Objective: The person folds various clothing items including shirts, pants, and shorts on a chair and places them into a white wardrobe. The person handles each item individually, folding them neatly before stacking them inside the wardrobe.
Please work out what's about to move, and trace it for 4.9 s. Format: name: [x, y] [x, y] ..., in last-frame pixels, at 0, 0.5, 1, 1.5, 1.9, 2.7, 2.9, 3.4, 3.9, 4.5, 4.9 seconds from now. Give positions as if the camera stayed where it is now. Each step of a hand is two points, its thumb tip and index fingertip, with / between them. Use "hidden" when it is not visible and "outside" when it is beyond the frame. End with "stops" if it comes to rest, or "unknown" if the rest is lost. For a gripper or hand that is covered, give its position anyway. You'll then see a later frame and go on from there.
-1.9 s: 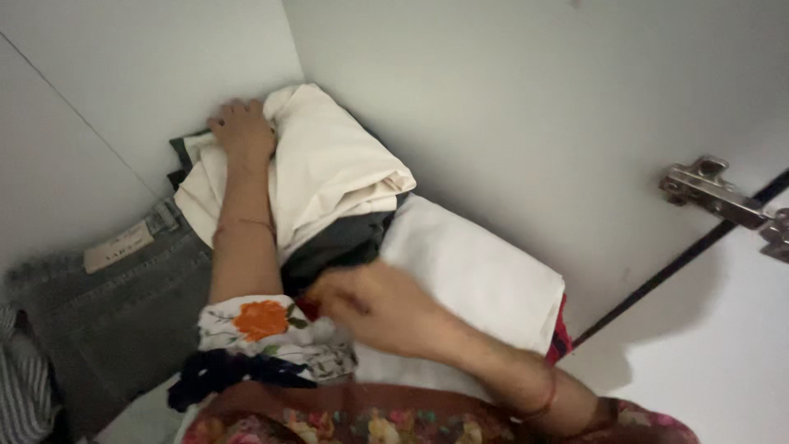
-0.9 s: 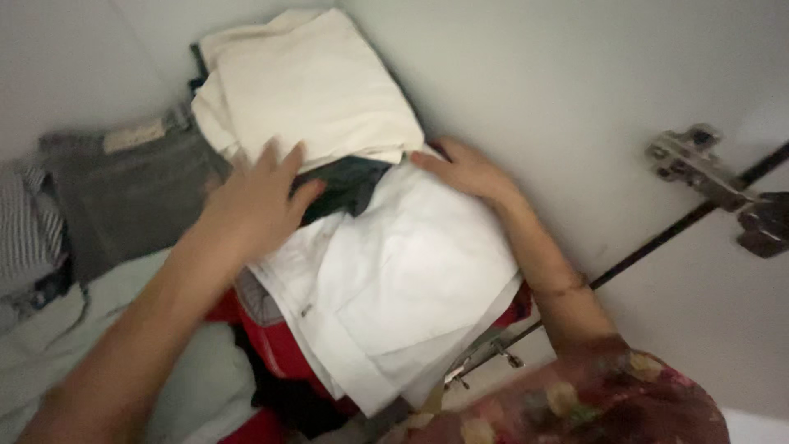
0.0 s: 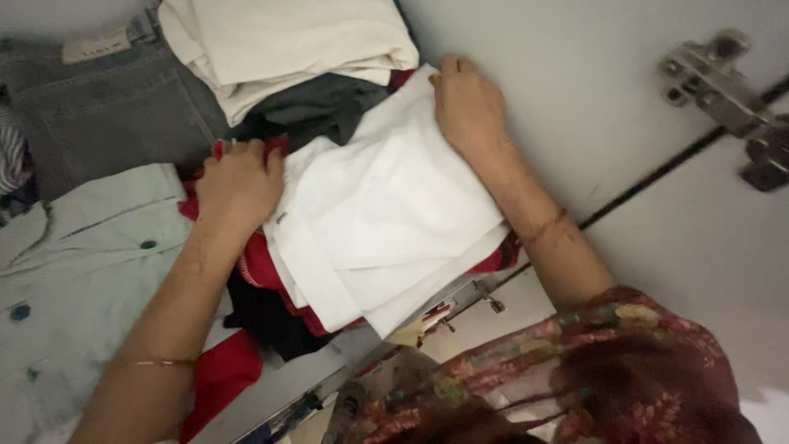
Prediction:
left hand: [276, 157]/[260, 158] [284, 160]/[277, 137] outside outside outside outside outside outside outside unknown
right hand: [431, 81]/[444, 72] [537, 251]/[547, 218] outside outside unknown

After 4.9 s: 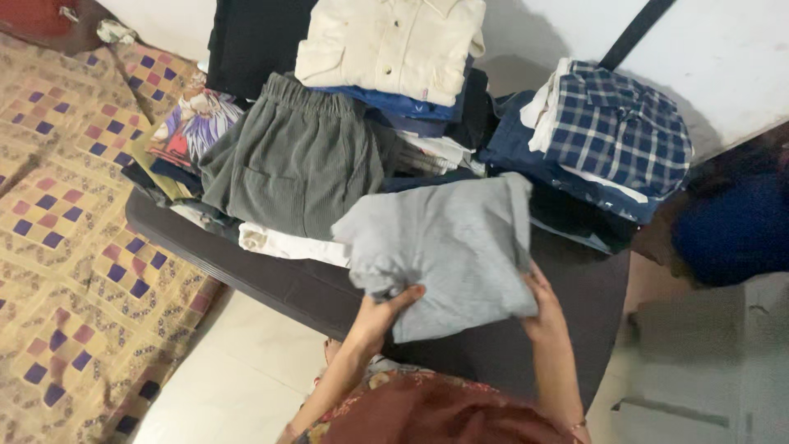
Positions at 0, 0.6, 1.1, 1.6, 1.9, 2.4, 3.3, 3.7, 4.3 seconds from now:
light grey folded t-shirt: [444, 255] [503, 276] [521, 283] stops
grey corduroy pants with elastic waist: [296, 158] [296, 158] [311, 166] [312, 172] [312, 203] [342, 187] [369, 229] [416, 283] [474, 289]
left hand: [419, 292]/[411, 275] [381, 283]/[384, 280] [235, 211]/[249, 210] [252, 208]/[244, 200] [242, 235]/[244, 231] [307, 220]/[296, 199] [316, 238]/[300, 201] [368, 305]/[353, 266] [423, 313]/[412, 272]
right hand: [522, 278]/[518, 257] [564, 304]/[573, 301] [373, 205]/[380, 205] [358, 204]/[365, 200] [365, 245]/[382, 243] [395, 226]/[388, 229] [428, 243]/[442, 244] [476, 286]/[484, 265] [534, 299]/[533, 273]

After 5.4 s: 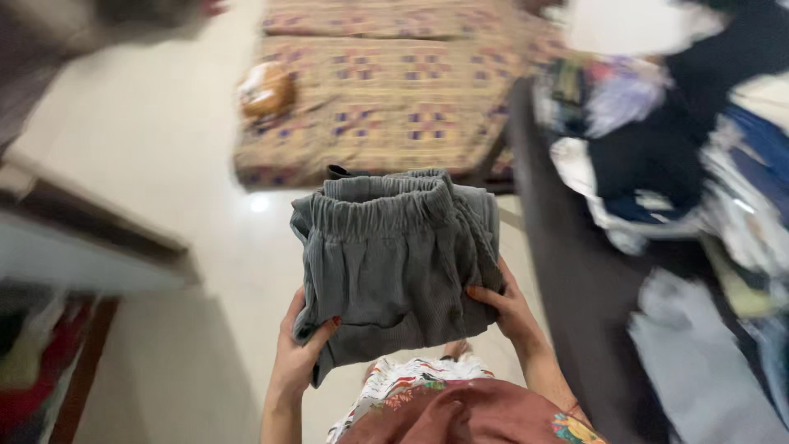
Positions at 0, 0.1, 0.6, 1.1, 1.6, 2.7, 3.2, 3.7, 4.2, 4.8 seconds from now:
grey corduroy pants with elastic waist: [394, 269] [338, 292] outside outside outside outside outside outside outside hidden
left hand: [336, 323]/[325, 286] [285, 354]/[265, 318] outside outside outside outside outside outside outside outside
right hand: [471, 291]/[476, 248] [412, 292]/[411, 254] [119, 250]/[106, 230] [5, 325]/[4, 325] outside outside outside outside outside unknown

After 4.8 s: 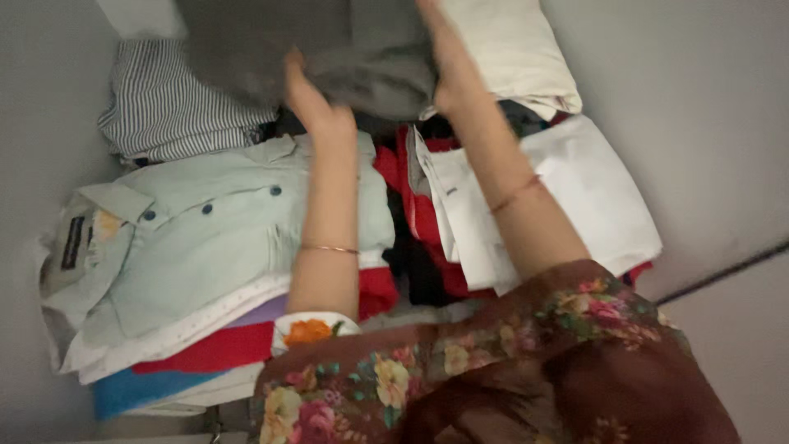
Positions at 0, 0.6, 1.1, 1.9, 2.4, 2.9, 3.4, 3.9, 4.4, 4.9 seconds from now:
grey corduroy pants with elastic waist: [327, 52] [332, 79] [339, 75] [378, 72] hidden hidden hidden hidden hidden hidden
left hand: [299, 72]/[312, 59] [356, 105]/[321, 107] [305, 14]/outside [367, 32]/[351, 2] outside/[716, 374] outside unknown
right hand: [421, 11]/[396, 19] [403, 75]/[428, 46] [358, 22]/[374, 2] [421, 112]/[433, 101] outside unknown

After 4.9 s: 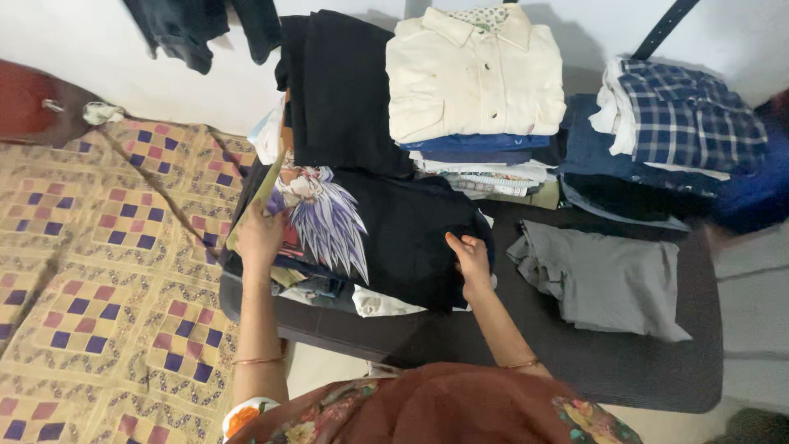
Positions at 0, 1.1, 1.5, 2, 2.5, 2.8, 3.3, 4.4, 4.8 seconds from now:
black t-shirt with anime print: [376, 234] [441, 215] [381, 233] [383, 234] [402, 237] [438, 231] [445, 303] outside outside
left hand: [282, 212]/[258, 199] [374, 193]/[381, 186] [295, 221]/[282, 218] [311, 203]/[315, 203] [351, 229]/[338, 203] [416, 236]/[391, 204] [484, 370]/[444, 328] outside outside
right hand: [450, 236]/[456, 238] [508, 234]/[492, 235] [453, 245]/[458, 234] [460, 248]/[479, 251] [472, 253]/[492, 251] [518, 282]/[508, 279] [502, 320]/[471, 346] outside outside

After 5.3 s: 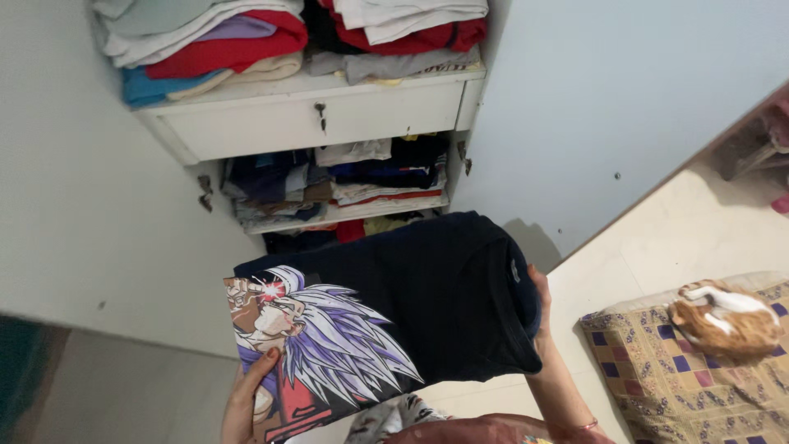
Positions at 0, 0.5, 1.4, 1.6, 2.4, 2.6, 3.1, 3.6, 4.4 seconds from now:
black t-shirt with anime print: [385, 321] [366, 43] outside outside outside outside outside outside hidden
left hand: [267, 352]/[271, 332] [247, 84]/[253, 79] outside outside outside outside outside [481, 70]/[497, 55] outside
right hand: [532, 264]/[492, 257] outside outside outside outside outside outside [536, 105]/[546, 107] outside

